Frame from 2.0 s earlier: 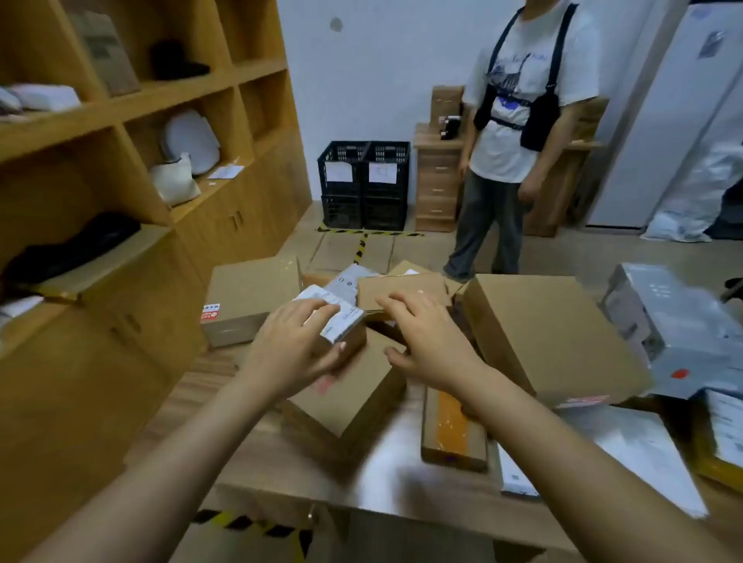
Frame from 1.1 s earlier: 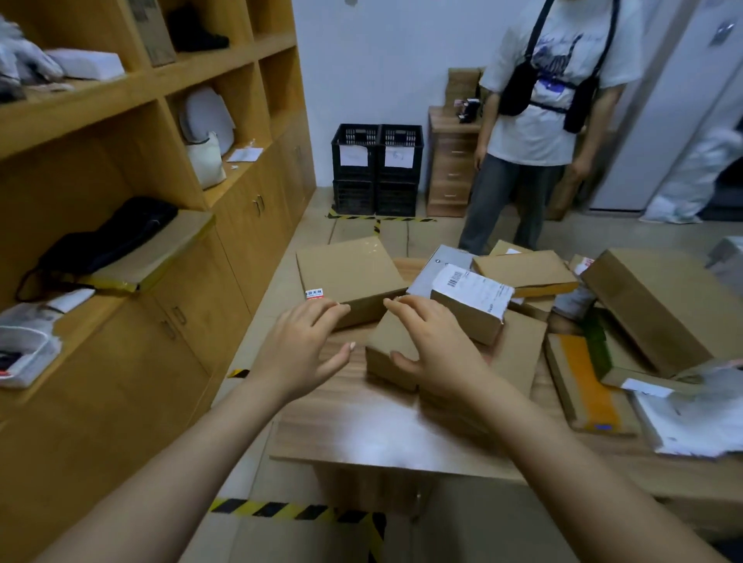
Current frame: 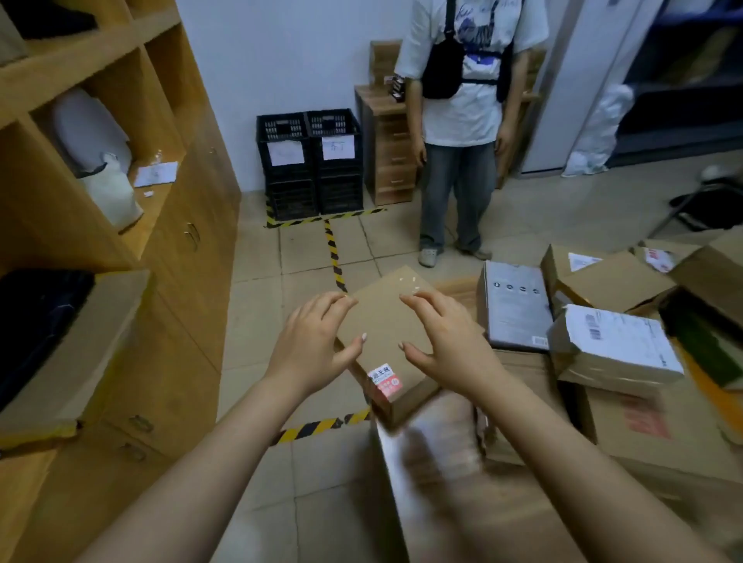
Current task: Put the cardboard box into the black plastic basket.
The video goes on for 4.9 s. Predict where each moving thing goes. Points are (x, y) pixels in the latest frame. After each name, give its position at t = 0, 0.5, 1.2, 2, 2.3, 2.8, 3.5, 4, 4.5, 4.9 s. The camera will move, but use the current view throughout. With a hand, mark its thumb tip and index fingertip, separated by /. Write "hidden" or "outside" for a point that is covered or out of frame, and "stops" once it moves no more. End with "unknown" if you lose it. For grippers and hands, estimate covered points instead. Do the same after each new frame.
square cardboard box with red sticker: (392, 342) (392, 342) (397, 337) (408, 306) (400, 275) (375, 259) (389, 302) (392, 308) (391, 305) (399, 311)
left hand: (364, 334)/(353, 302) (342, 335)/(349, 303) (335, 353)/(362, 304) (338, 335)/(376, 291) (346, 303)/(383, 245) (317, 268)/(343, 216) (320, 303)/(345, 265) (337, 299)/(350, 268) (378, 338)/(358, 288) (345, 330)/(354, 291)
right hand: (401, 341)/(403, 293) (386, 368)/(408, 328) (363, 394)/(429, 357) (355, 327)/(406, 292) (353, 307)/(396, 275) (337, 312)/(394, 295) (348, 347)/(411, 332) (345, 356)/(390, 339) (431, 320)/(451, 304) (428, 339)/(440, 333)

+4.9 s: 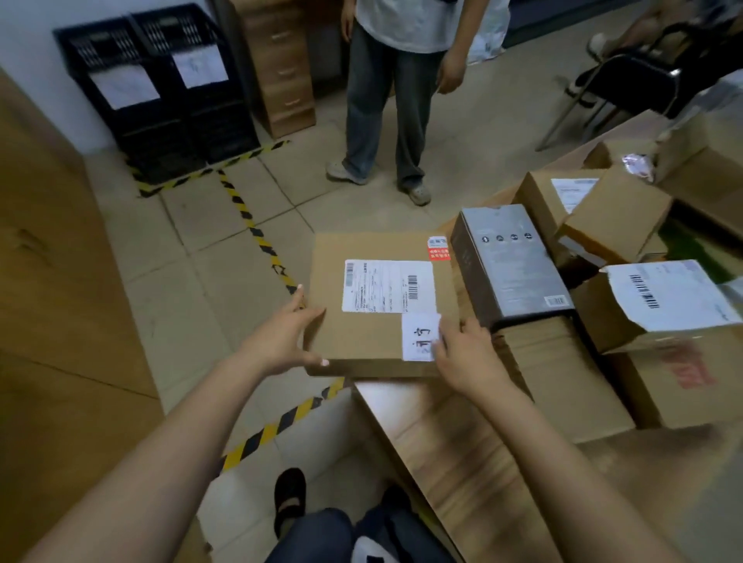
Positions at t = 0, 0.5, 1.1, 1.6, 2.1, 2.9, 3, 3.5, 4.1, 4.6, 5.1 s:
square cardboard box with red sticker: (381, 302) (376, 306) (366, 299) (360, 242) (441, 208) outside outside hidden hidden hidden hidden
left hand: (328, 359)/(318, 297) (418, 389)/(332, 329) (334, 384)/(286, 306) (294, 340)/(266, 241) (286, 335)/(282, 163) outside outside unknown
right hand: (436, 337)/(443, 321) (450, 291)/(449, 275) (406, 373)/(453, 303) (382, 350)/(457, 297) (402, 411)/(584, 404) unknown

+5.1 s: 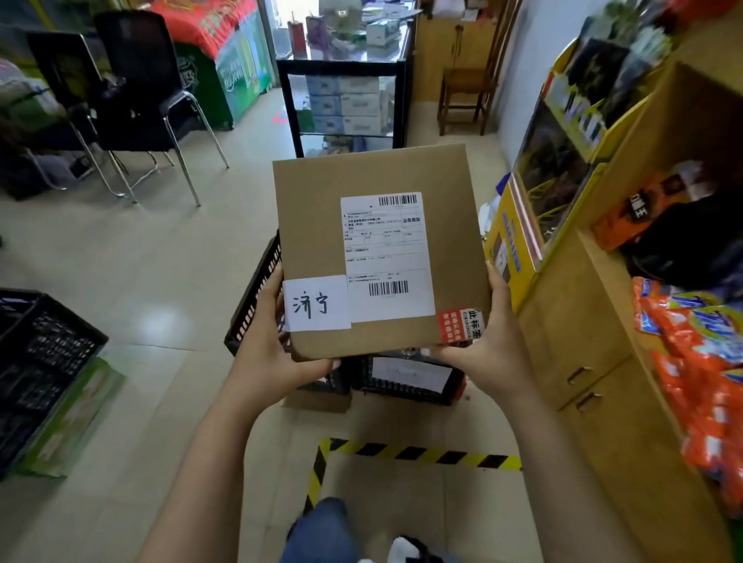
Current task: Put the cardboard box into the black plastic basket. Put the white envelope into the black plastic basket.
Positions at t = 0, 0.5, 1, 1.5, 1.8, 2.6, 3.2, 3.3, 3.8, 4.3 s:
square cardboard box with red sticker: (380, 252) (362, 209) (291, 188) (304, 250) (311, 281) (315, 292) (316, 292) (316, 292) (307, 281) (307, 281)
left hand: (334, 364)/(290, 265) (326, 294)/(289, 214) (246, 237)/(232, 180) (271, 279)/(262, 243) (281, 310)/(278, 281) (293, 320)/(279, 297) (302, 324)/(306, 294) (300, 325)/(307, 295) (286, 272)/(289, 258) (236, 210)/(236, 187)
right hand: (418, 349)/(483, 259) (394, 288)/(443, 220) (293, 236)/(340, 196) (307, 286)/(342, 258) (309, 310)/(344, 287) (319, 318)/(344, 296) (320, 317)/(319, 295) (321, 320)/(319, 297) (304, 266)/(314, 252) (251, 198)/(253, 180)

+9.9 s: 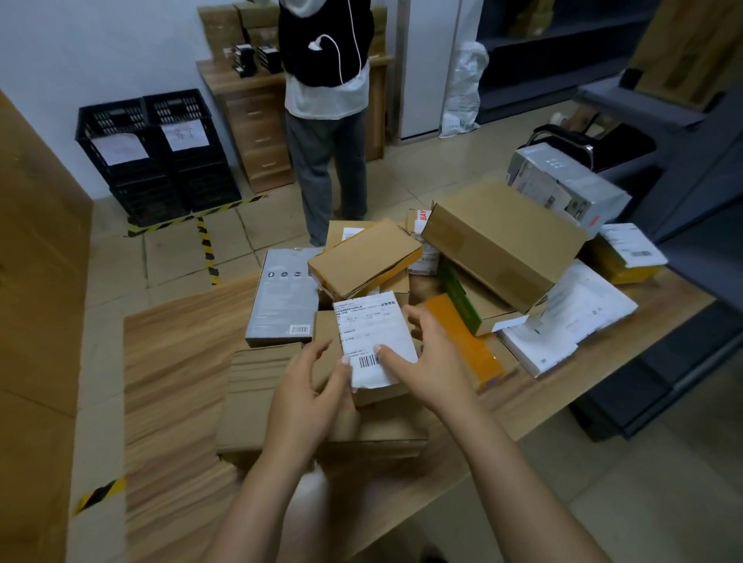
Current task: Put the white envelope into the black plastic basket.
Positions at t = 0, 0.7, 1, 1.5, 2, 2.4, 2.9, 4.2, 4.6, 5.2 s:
small box covered by white shipping label: (375, 341) (370, 298) (386, 122) outside outside outside outside hidden hidden hidden
left hand: (346, 358)/(335, 333) (306, 347)/(299, 305) (292, 200)/(275, 131) outside outside (526, 70)/outside (742, 383)/outside unknown
right hand: (376, 347)/(401, 305) (336, 347)/(397, 279) (337, 204)/(462, 96) outside outside (601, 103)/outside outside unknown

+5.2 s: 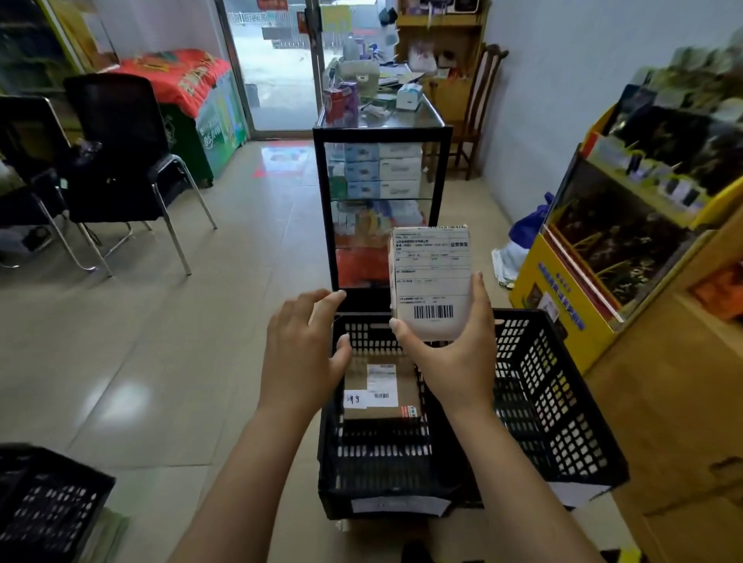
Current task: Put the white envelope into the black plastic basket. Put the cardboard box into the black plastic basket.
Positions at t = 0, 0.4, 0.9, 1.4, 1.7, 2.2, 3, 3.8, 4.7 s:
small box covered by white shipping label: (431, 282) (428, 284) (418, 392) (413, 442) (418, 449) (422, 456) (423, 460) (423, 460) hidden
left hand: (341, 341)/(337, 296) (361, 328)/(357, 295) (369, 409)/(367, 384) (373, 448)/(373, 429) (377, 448)/(375, 430) (376, 457)/(375, 440) (378, 414)/(381, 394) (359, 415)/(339, 386) unknown
right hand: (396, 323)/(477, 271) (404, 305)/(457, 269) (396, 397)/(436, 366) (391, 444)/(425, 414) (399, 453)/(427, 421) (408, 459)/(411, 430) (418, 415)/(419, 396) (381, 380)/(367, 359) unknown

